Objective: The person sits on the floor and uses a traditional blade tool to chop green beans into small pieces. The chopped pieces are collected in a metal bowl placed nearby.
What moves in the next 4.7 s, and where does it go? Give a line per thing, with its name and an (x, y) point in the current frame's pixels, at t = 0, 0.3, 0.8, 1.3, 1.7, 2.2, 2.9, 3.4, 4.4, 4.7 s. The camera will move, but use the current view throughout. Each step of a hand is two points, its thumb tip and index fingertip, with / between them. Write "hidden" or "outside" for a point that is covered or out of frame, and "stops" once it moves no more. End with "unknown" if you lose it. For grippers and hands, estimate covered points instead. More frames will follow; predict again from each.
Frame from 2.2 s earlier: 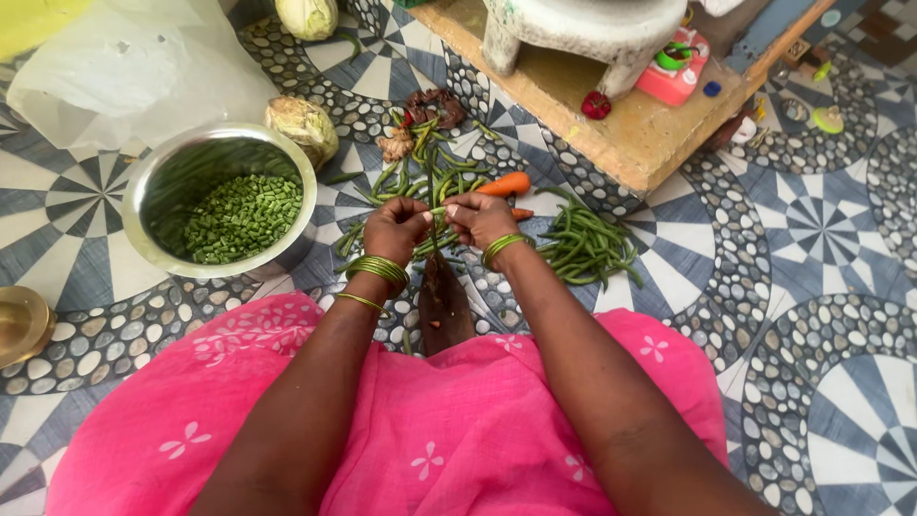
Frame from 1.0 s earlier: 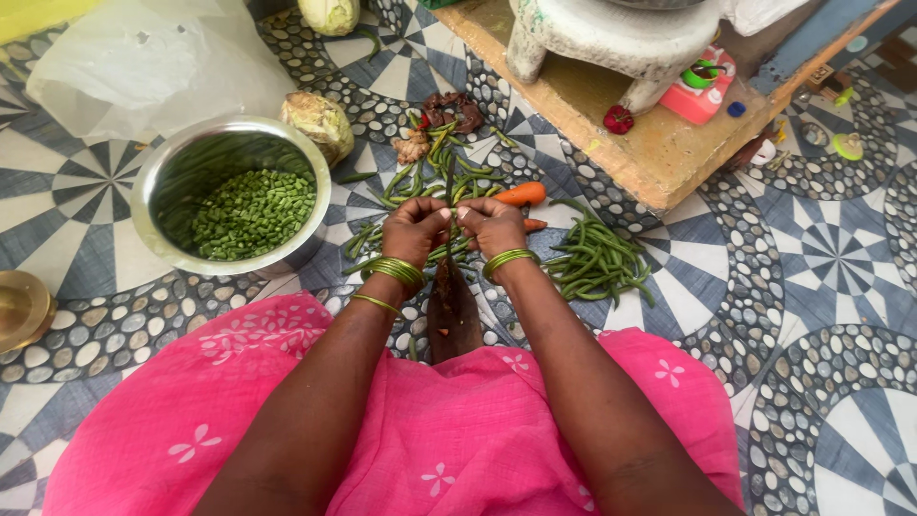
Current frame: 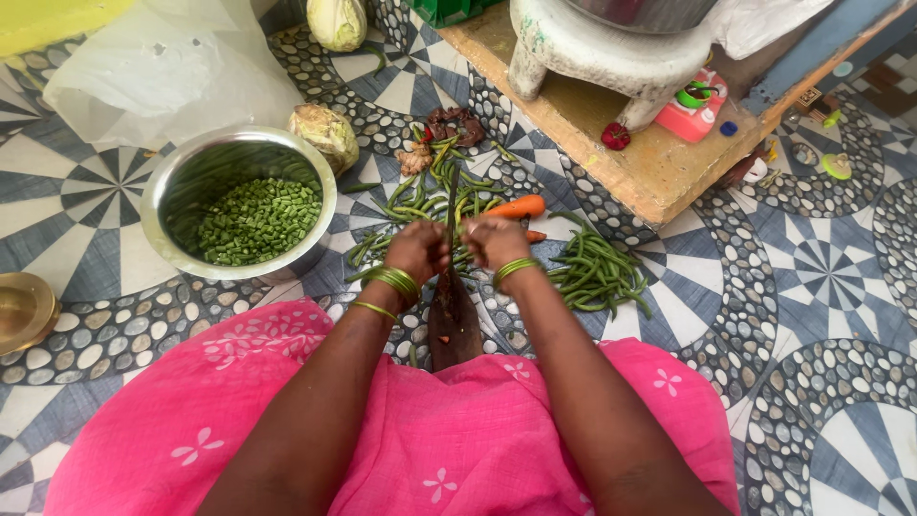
green bean: (458, 222) (456, 224) (454, 231) (452, 250) (455, 224) (455, 236) hidden hidden hidden hidden
left hand: (440, 228)/(443, 225) (447, 221)/(447, 219) (433, 227)/(441, 233) (440, 238)/(439, 239) (440, 220)/(439, 219) (443, 231)/(442, 234) (436, 247)/(438, 253) (249, 181)/(227, 180) (455, 227)/(454, 222) (450, 232)/(448, 228)
right hand: (466, 229)/(461, 226) (463, 223)/(461, 220) (467, 231)/(460, 226) (464, 238)/(462, 238) (464, 224)/(461, 219) (464, 235)/(462, 230) (462, 250)/(461, 248) (479, 221)/(481, 215) (492, 240)/(482, 231) (479, 234)/(476, 228)

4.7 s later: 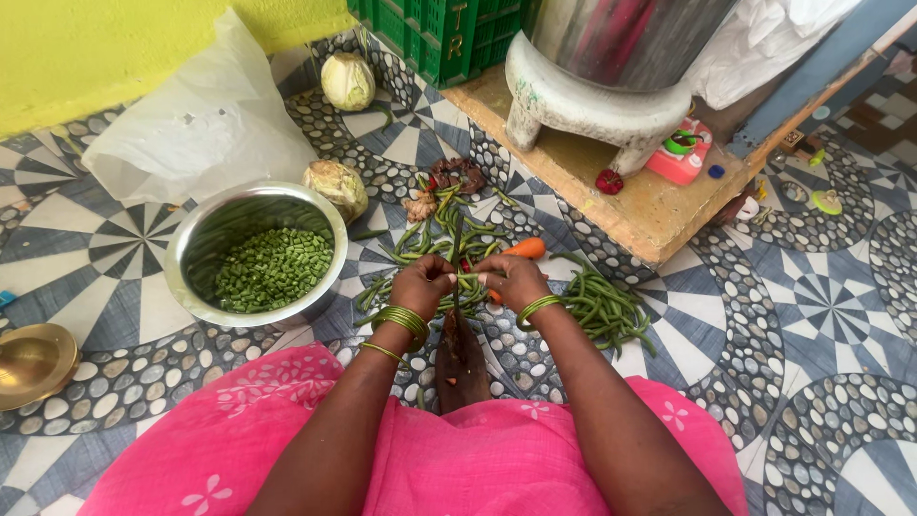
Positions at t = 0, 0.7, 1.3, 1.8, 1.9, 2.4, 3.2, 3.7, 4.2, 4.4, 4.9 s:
green bean: (467, 277) (456, 273) hidden hidden hidden hidden (466, 303) (467, 293) (464, 282) stops
left hand: (453, 279)/(452, 275) (438, 275)/(436, 267) (378, 246)/(390, 261) outside outside (197, 12)/(200, 24) (456, 297)/(454, 297) (456, 293)/(455, 293) (454, 287)/(455, 288) (443, 278)/(446, 279) (450, 278)/(452, 278)
right hand: (481, 280)/(478, 274) (473, 276)/(471, 271) (496, 246)/(487, 235) unknown

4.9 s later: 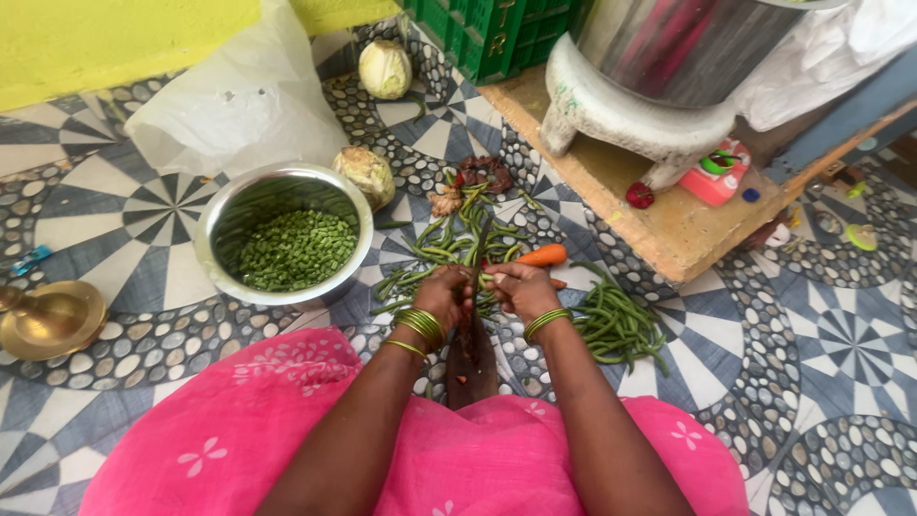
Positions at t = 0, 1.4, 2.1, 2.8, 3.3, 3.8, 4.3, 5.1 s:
green bean: (483, 277) (481, 297) (481, 281) (480, 284) hidden hidden hidden hidden
left hand: (464, 274)/(466, 274) (467, 289)/(468, 286) (471, 278)/(469, 278) (474, 284)/(474, 280) (315, 196)/(316, 196) (290, 177)/(270, 169) (406, 245)/(402, 235) (441, 265)/(442, 262)
right hand: (493, 279)/(487, 276) (492, 290)/(490, 287) (490, 282)/(488, 278) (485, 287)/(485, 288) (486, 260)/(481, 252) (483, 240)/(476, 230) (689, 284)/(691, 282) (690, 333)/(679, 327)

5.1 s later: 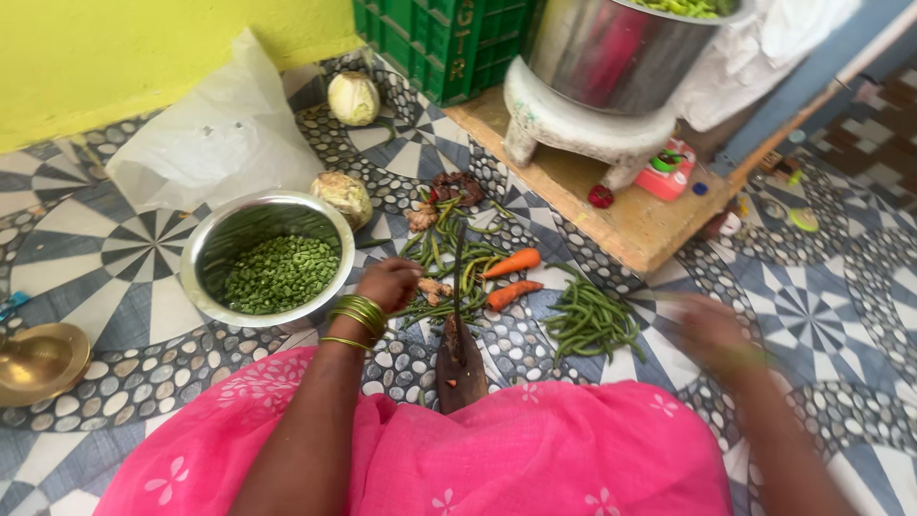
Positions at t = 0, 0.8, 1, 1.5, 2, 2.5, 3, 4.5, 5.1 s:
green bean: hidden (460, 286) (457, 307) (461, 277) (464, 278) (461, 276) (454, 276) hidden hidden
left hand: (416, 275)/(417, 272) (453, 291)/(450, 287) (435, 307)/(435, 300) (455, 279)/(452, 277) (433, 277)/(440, 276) (451, 282)/(451, 272) (439, 272)/(433, 269) (376, 286)/(377, 281) (446, 293)/(446, 288)
right hand: (652, 314)/(643, 310) (466, 292)/(467, 290) (471, 307)/(471, 303) (469, 282)/(467, 275) (476, 284)/(470, 275) (471, 281)/(466, 276) (471, 280)/(466, 276) (463, 241)/(461, 234) (470, 298)/(468, 288)

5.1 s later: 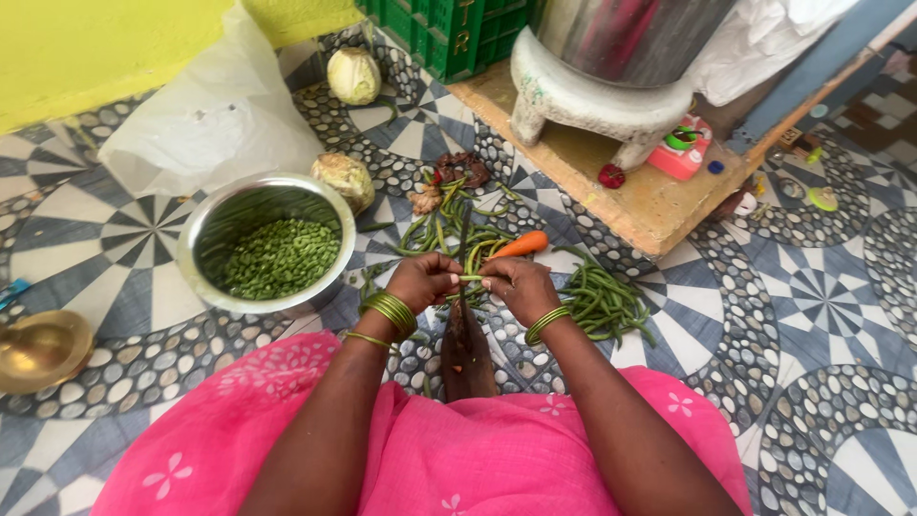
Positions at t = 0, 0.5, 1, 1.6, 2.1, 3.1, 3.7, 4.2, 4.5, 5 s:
left hand: (458, 279)/(458, 273) (467, 280)/(464, 277) (451, 274)/(450, 271) (449, 271)/(450, 273) (457, 278)/(457, 279) (459, 262)/(458, 262) (457, 261)/(457, 263) (450, 257)/(453, 259) (462, 258)/(460, 259) (420, 238)/(428, 241)
right hand: (483, 283)/(482, 273) (483, 281)/(485, 276) (481, 270)/(481, 267) (480, 276)/(472, 270) (475, 280)/(476, 277) (476, 265)/(472, 260) (474, 267)/(472, 262) (474, 263)/(471, 258) (471, 262)/(470, 262) (494, 268)/(491, 262)

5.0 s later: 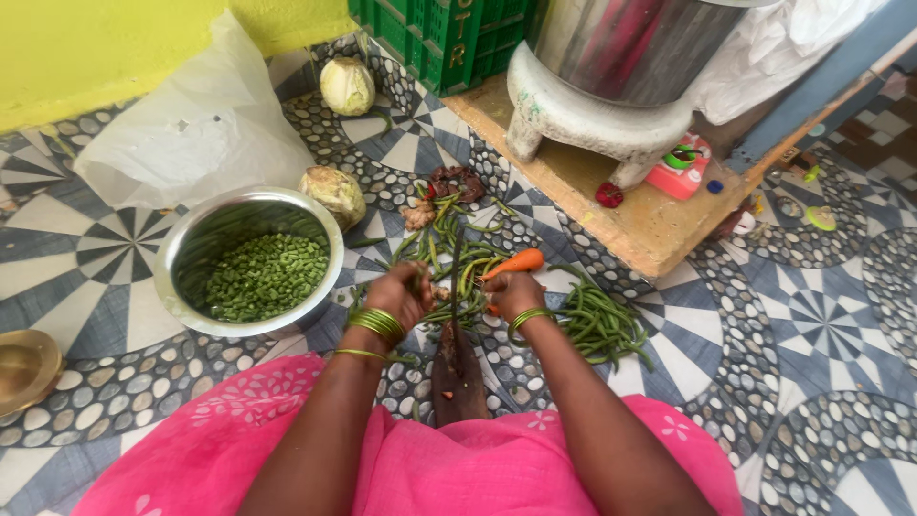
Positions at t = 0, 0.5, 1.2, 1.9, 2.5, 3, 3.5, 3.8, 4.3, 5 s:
green bean: hidden hidden (481, 282) (464, 280) (462, 287) (471, 297) (466, 291) (463, 287) (467, 296) (462, 297)
left hand: (412, 261)/(421, 265) (360, 230)/(368, 228) (432, 280)/(433, 274) (454, 280)/(452, 280) (439, 280)/(436, 283) (445, 292)/(446, 295) (452, 298)/(451, 298) (444, 288)/(445, 287) (444, 301)/(444, 303) (440, 286)/(441, 285)
right hand: (489, 290)/(485, 284) (467, 266)/(461, 263) (500, 273)/(497, 267) (472, 283)/(469, 280) (474, 289)/(470, 284) (474, 296)/(473, 291) (473, 304)/(472, 298) (474, 291)/(469, 286) stops

